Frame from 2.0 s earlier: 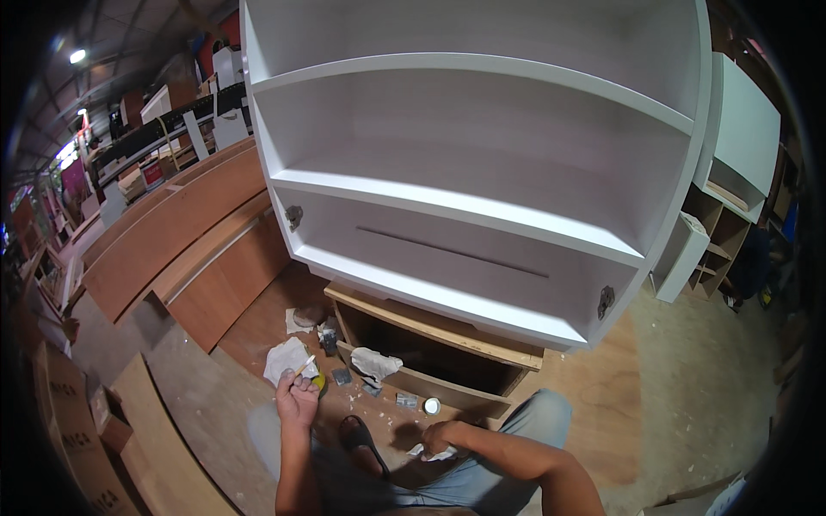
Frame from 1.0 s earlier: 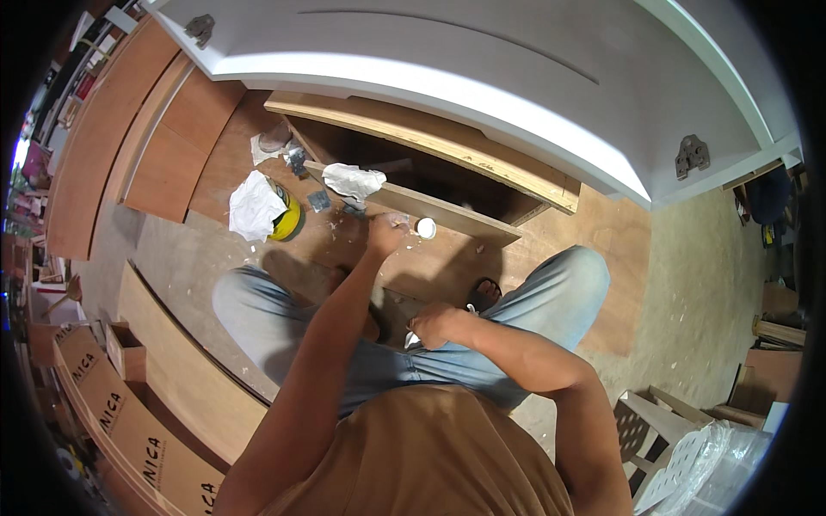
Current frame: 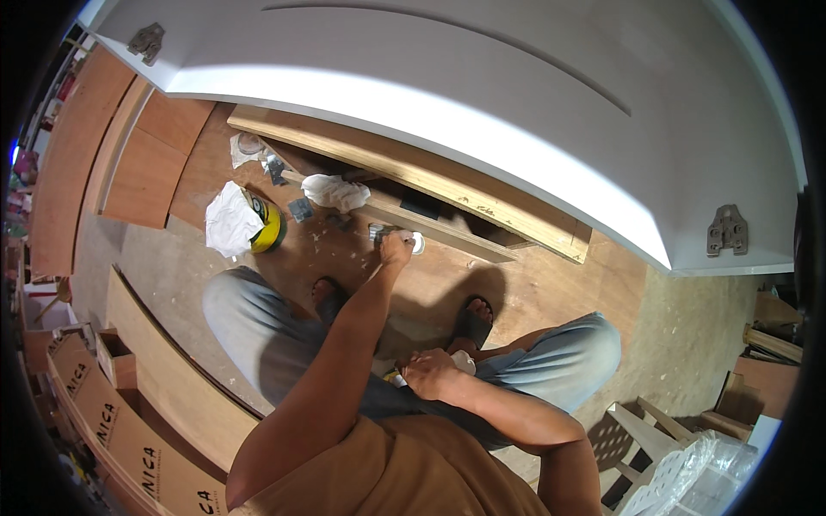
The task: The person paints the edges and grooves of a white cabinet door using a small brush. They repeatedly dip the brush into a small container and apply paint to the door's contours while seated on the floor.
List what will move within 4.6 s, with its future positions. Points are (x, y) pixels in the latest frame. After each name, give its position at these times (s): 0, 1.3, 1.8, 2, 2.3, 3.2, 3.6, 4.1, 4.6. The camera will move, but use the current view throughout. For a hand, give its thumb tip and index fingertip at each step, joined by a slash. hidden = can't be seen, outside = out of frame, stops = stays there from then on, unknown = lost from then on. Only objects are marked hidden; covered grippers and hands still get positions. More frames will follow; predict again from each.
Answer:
small wooden-handled paintbrush: (409, 241) (393, 245) (307, 257) (143, 287) hidden hidden hidden hidden hidden
crumpled white rag: (453, 364) (450, 359) (370, 361) (362, 368) (399, 324) (473, 309) stops
left hand: (411, 239)/(409, 234) (388, 247)/(388, 248) (292, 253)/(294, 253) (140, 302)/(141, 287) unknown
right hand: (411, 375)/(408, 372) (412, 372)/(406, 365) (378, 367)/(375, 359) (376, 365)/(351, 356) (414, 331)/(405, 321) (425, 332)/(423, 327) (428, 335)/(425, 330) (428, 332)/(422, 324) (429, 334)/(421, 323)

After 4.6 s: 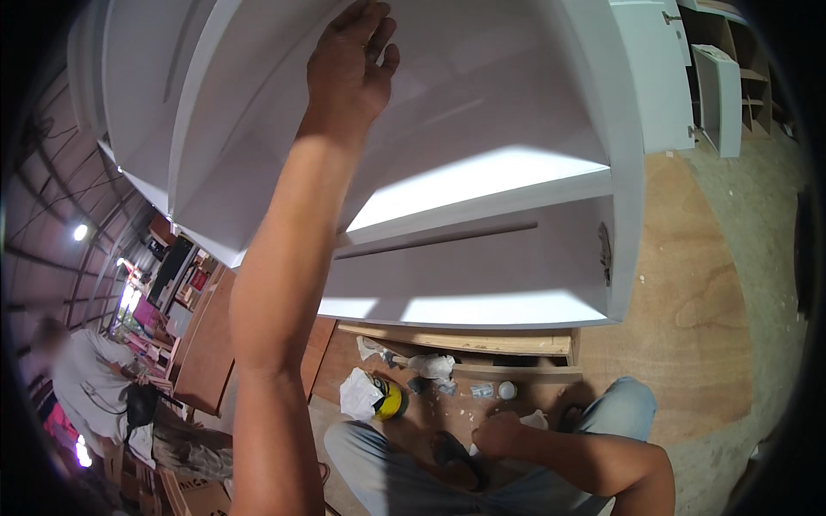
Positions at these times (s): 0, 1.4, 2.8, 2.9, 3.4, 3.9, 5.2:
small wooden-handled paintbrush: hidden hidden hidden (328, 18) (272, 82) hidden (282, 70)
left hand: (374, 12)/(367, 7) (352, 14)/(345, 16) (343, 21)/(336, 26) (330, 30)/(325, 35) (276, 90)/(275, 93) (357, 13)/(352, 10) (285, 82)/(283, 84)

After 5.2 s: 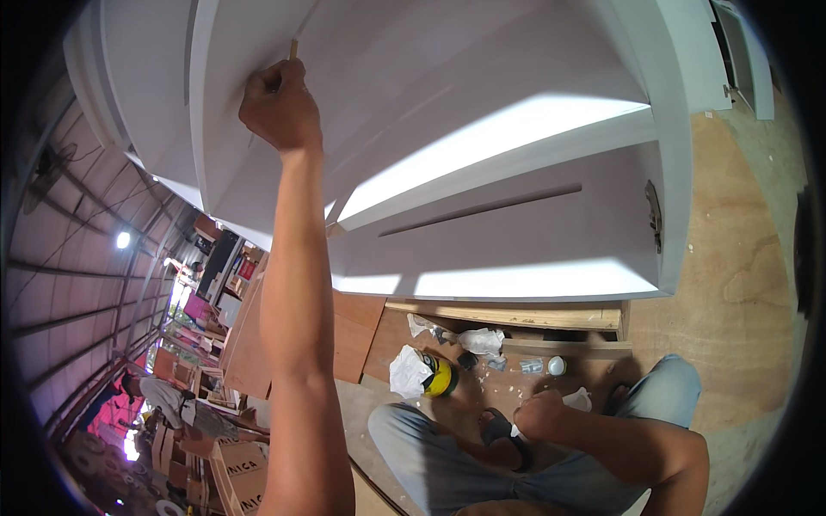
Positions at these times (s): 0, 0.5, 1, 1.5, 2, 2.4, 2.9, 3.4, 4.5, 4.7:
small wooden-handled paintbrush: (293, 50) (308, 27) (325, 3) (286, 62) (451, 400) (543, 364) (556, 362) (547, 365) (371, 365) (282, 304)
crumpled white rag: (574, 401) (572, 398) (576, 395) (573, 396) (566, 435) (566, 435) (570, 436) (570, 433) (540, 422) (558, 420)
left hand: (297, 62)/(297, 64) outside (328, 15)/(327, 16) (283, 78)/(285, 79) (443, 396)/(440, 395) (545, 366)/(543, 367) (556, 363)/(551, 364) (547, 362)/(546, 360) (361, 366)/(364, 365) (272, 321)/(274, 321)
right hand: (529, 424)/(528, 422) (528, 419)/(525, 416) (532, 423)/(526, 415) (533, 425)/(529, 418) (518, 468)/(522, 465) (516, 465)/(518, 458) (520, 462)/(520, 456) (519, 460)/(521, 452) (503, 458)/(497, 450) (511, 463)/(508, 451)

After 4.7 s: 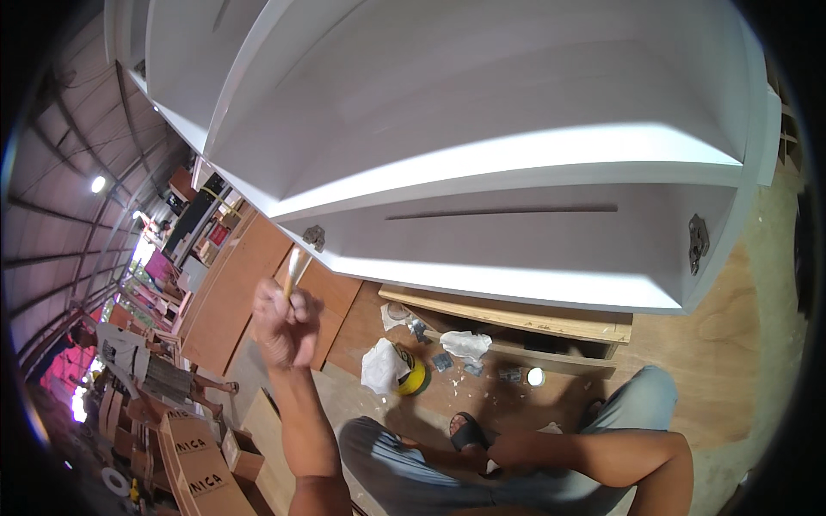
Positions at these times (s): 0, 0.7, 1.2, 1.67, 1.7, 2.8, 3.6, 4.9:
small wooden-handled paintbrush: (290, 279) outside (359, 11) (336, 26) (342, 21) (351, 12) outside outside
crumpled white rag: (549, 430) (565, 424) (565, 423) (563, 422) stops
left hand: (276, 297)/(276, 298) (402, 10)/(400, 13) (360, 25)/(359, 27) (340, 40)/(341, 42) (345, 35)/(346, 37) (348, 28)/(347, 27) outside outside
right hand: (500, 470)/(496, 458) (519, 454)/(520, 449) (514, 459)/(519, 447) (515, 456)/(518, 448) (515, 458)/(518, 448) (515, 449)/(517, 444) (517, 447)/(517, 446) (514, 443)/(515, 439)

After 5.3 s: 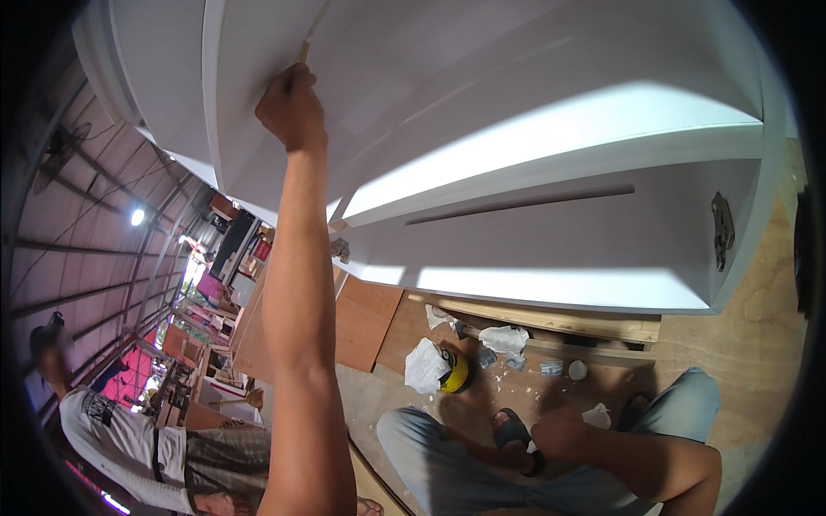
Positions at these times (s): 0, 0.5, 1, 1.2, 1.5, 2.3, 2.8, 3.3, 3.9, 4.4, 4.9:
small wooden-handled paintbrush: (303, 54) (351, 3) outside outside (334, 4) (281, 107) (513, 395) (572, 372) (570, 367) (560, 383) (499, 383)
crumpled white rag: (595, 418) (591, 418) (590, 418) (592, 418) (593, 418) (596, 418) (574, 465) (574, 452) (573, 448) (570, 448) (555, 423)
left hand: (301, 72)/(304, 70) (344, 27)/(343, 23) outside outside (333, 21)/(337, 19) (279, 135)/(282, 127) (506, 394)/(509, 391) (569, 373)/(565, 373) (570, 369)/(572, 364) (566, 383)/(566, 378) (487, 385)/(488, 386)
right hand: (544, 446)/(547, 442) (540, 447)/(544, 444) (541, 445)/(543, 439) (541, 445)/(544, 440) (542, 445)/(545, 441) (542, 446)/(546, 442) (524, 498)/(528, 495) (519, 482)/(522, 477) (522, 477)/(525, 472) (523, 474)/(526, 472) (525, 459)/(524, 457)

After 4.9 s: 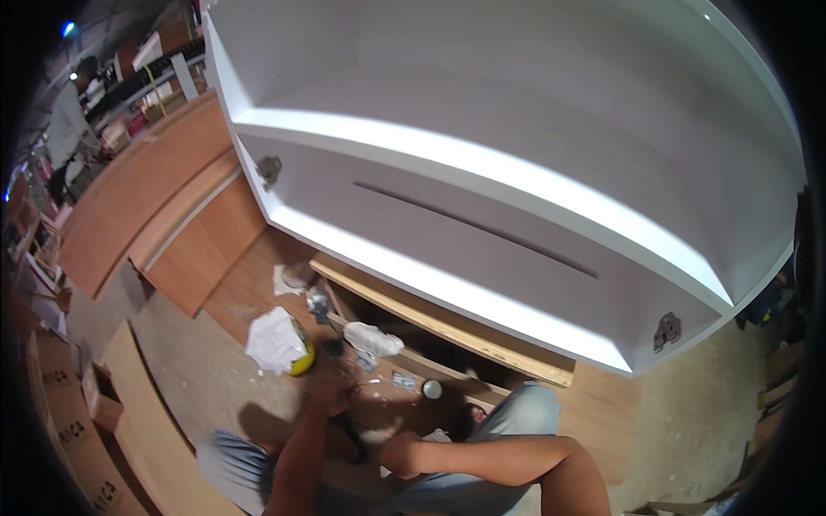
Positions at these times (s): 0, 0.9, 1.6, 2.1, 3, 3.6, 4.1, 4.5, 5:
small wooden-handled paintbrush: (363, 383) (336, 3) outside outside outside outside outside outside outside
left hand: (350, 382)/(350, 383) (325, 11)/(321, 9) outside outside outside outside outside outside outside

